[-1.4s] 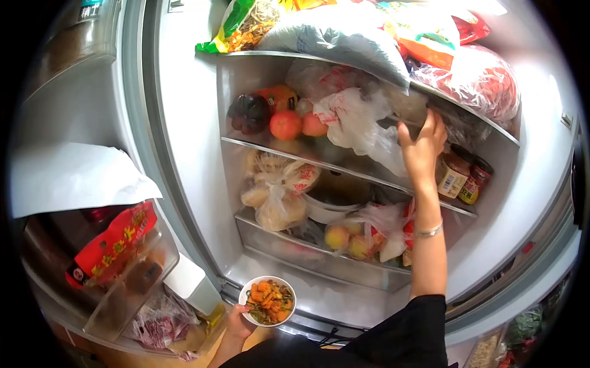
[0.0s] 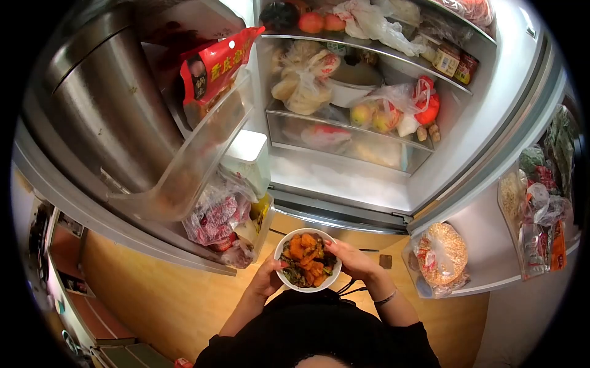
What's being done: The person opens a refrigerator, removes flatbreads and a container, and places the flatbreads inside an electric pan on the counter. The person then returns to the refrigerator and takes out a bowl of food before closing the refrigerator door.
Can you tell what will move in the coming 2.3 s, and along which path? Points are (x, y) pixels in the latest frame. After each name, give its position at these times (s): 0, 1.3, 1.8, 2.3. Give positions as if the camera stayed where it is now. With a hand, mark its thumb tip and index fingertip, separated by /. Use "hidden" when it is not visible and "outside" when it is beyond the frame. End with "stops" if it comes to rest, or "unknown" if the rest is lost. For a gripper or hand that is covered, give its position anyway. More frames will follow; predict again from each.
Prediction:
white bowl of cooked vegetables: (308, 260) (390, 273) (403, 274) (328, 265)
steel refrigerator door with left hinge: (143, 138) (264, 120) (379, 178) (379, 178)
refrigerator door with right hinge and snack-filled bins: (502, 221) (502, 221) (502, 221) (484, 221)
left hand: (282, 264)/(293, 244) (294, 244)/(277, 248) (391, 268)/(388, 258) (299, 263)/(305, 248)
right hand: (328, 241)/(315, 242) (415, 260)/(398, 256) (429, 270)/(418, 260) (524, 283)/(520, 275)

